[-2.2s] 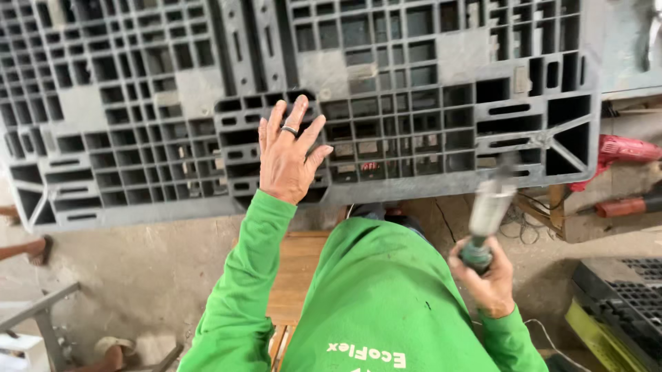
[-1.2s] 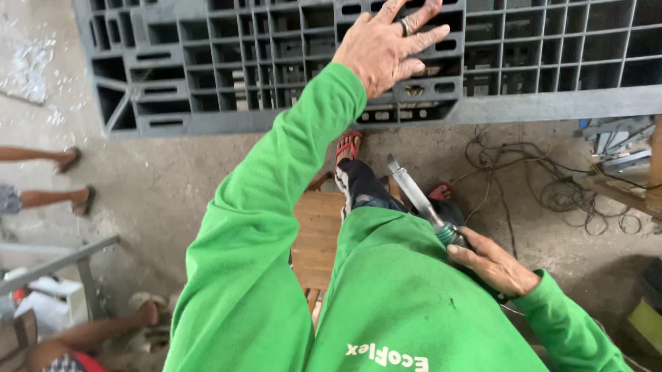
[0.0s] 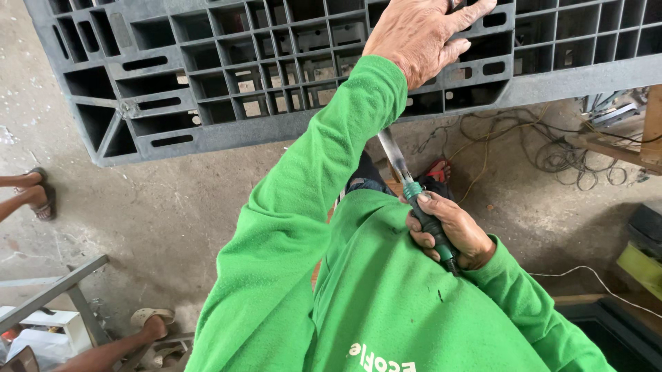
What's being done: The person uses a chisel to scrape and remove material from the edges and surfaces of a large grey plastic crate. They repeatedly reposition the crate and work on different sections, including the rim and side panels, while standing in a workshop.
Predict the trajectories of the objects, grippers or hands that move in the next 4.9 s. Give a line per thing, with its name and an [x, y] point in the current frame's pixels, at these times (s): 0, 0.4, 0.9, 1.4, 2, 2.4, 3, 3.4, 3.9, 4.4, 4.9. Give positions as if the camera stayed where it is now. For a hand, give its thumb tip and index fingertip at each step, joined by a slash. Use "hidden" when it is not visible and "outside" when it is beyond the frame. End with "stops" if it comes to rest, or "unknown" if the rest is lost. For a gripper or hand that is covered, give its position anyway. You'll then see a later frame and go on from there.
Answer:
green-handled chisel-like tool with metal shaft: [412, 189] [414, 189] [407, 190] [403, 184] [401, 183] [415, 183] [430, 183] [424, 170] [412, 170] [399, 170] [400, 169]
right hand: [425, 196]/[404, 200] [424, 196]/[405, 199] [414, 195]/[401, 201] [412, 189]/[398, 195] [410, 188]/[394, 194] [421, 187]/[404, 191] [442, 215]/[442, 188] [428, 201]/[442, 172] [408, 200]/[429, 176] [400, 200]/[414, 167] [402, 196]/[417, 162]

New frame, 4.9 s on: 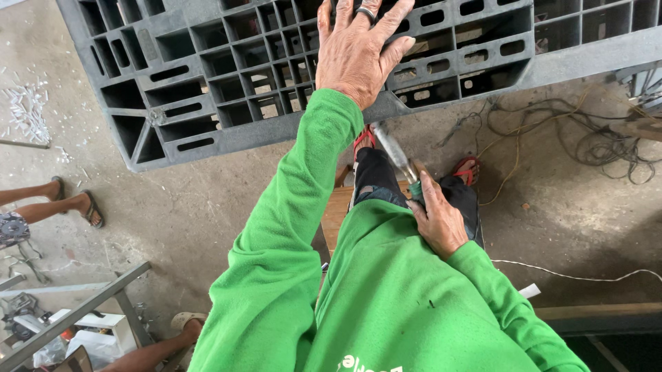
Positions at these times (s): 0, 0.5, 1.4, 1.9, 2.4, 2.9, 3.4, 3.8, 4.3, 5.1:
left hand: [412, 38]/outside [408, 41]/outside [408, 39]/outside [406, 40]/outside [405, 41]/outside [405, 38]/outside [407, 38]/outside [405, 38]/outside [403, 36]/outside [399, 32]/outside

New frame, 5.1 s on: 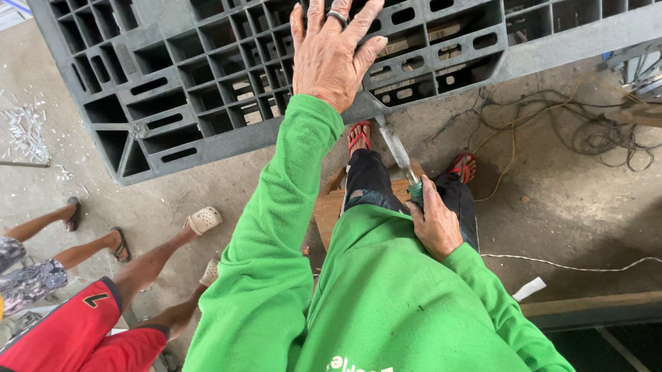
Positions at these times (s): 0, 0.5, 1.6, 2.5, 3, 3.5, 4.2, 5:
green-handled chisel-like tool with metal shaft: [411, 176] [404, 177] [404, 174] [406, 175] [397, 184] [411, 184] [405, 190] [402, 192]
left hand: [384, 42]/outside [385, 42]/outside [380, 41]/outside [332, 175]/[329, 165] [307, 144]/[321, 135] [309, 146]/[323, 139] [402, 220]/[413, 212] [406, 220]/[414, 216]
right hand: [407, 204]/[426, 173] [402, 206]/[415, 176] [402, 202]/[417, 174] [407, 207]/[421, 177] [402, 212]/[411, 180] [409, 212]/[422, 182] [407, 218]/[415, 197] [405, 221]/[414, 199]

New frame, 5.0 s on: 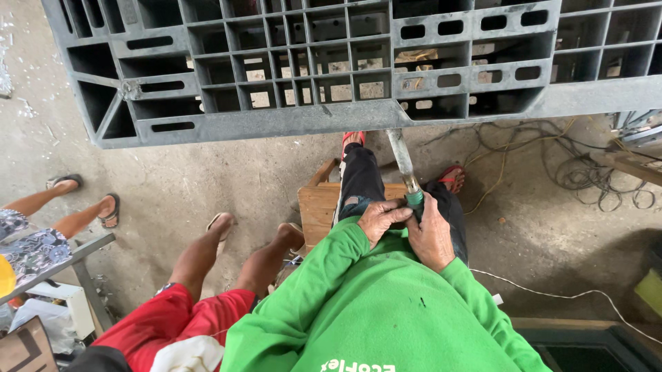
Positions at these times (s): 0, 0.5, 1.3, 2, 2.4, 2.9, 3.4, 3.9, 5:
green-handled chisel-like tool with metal shaft: [411, 183] [411, 187] [415, 182] [414, 180] [416, 185] [410, 178] [400, 179] [402, 176] [399, 172]
left hand: [409, 212]/[415, 208] [411, 217]/[417, 213] [411, 212]/[417, 207] [412, 208]/[418, 203] [415, 214]/[413, 216] [410, 207]/[413, 203] [403, 207]/[408, 203] [401, 206]/[407, 202] [399, 200]/[404, 197]
right hand: [409, 213]/[422, 191] [412, 216]/[420, 195] [414, 213]/[425, 190] [412, 209]/[425, 184] [411, 214]/[423, 193] [408, 206]/[420, 185] [403, 208]/[412, 188] [402, 207]/[412, 184] [399, 202]/[410, 181]

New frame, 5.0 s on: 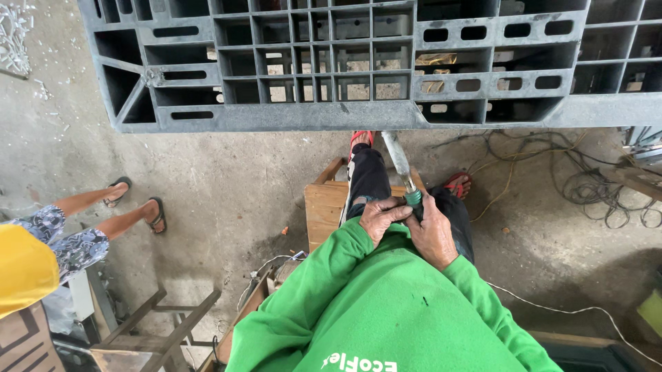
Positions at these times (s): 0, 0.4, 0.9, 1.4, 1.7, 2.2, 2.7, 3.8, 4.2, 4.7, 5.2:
left hand: [406, 211]/[411, 208] [406, 212]/[410, 209] [404, 210]/[410, 206] [403, 212]/[408, 209] [404, 209]/[410, 206] [405, 209]/[411, 205] [403, 208]/[407, 207] [408, 209]/[412, 207] [404, 209]/[408, 206] [412, 209]/[417, 206] [418, 217]/[420, 218]

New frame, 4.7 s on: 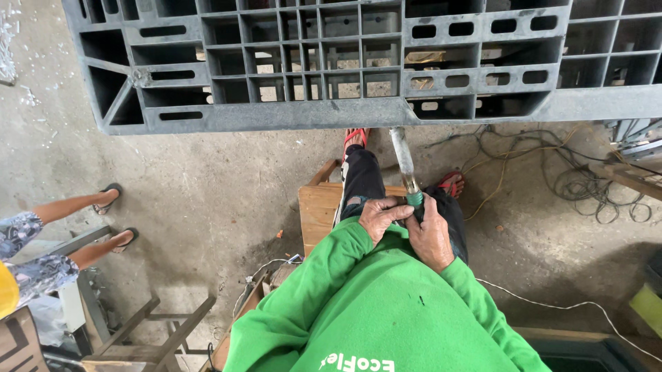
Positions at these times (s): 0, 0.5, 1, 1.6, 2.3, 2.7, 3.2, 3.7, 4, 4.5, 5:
green-handled chisel-like tool with metal shaft: [411, 184] [413, 193] [410, 184] [410, 186] [460, 194] [450, 180] [443, 171] [441, 166] [434, 169] [424, 173] [397, 169]
left hand: [407, 210]/[412, 207] [414, 218]/[415, 219] [408, 212]/[411, 213] [410, 212]/[413, 209] [378, 107]/[395, 108] [348, 147]/[358, 157] [355, 135]/[313, 115] [353, 156]/[333, 137] [331, 126]/[341, 123] [291, 155]/[318, 134] [255, 130]/[229, 122]
right hand: [407, 211]/[419, 192] [411, 220]/[422, 201] [408, 211]/[419, 190] [411, 214]/[420, 195] [455, 225]/[469, 208] [455, 214]/[465, 196] [453, 201]/[464, 181] [452, 198]/[463, 182] [447, 198]/[457, 185] [447, 202]/[448, 174] [420, 198]/[420, 168]

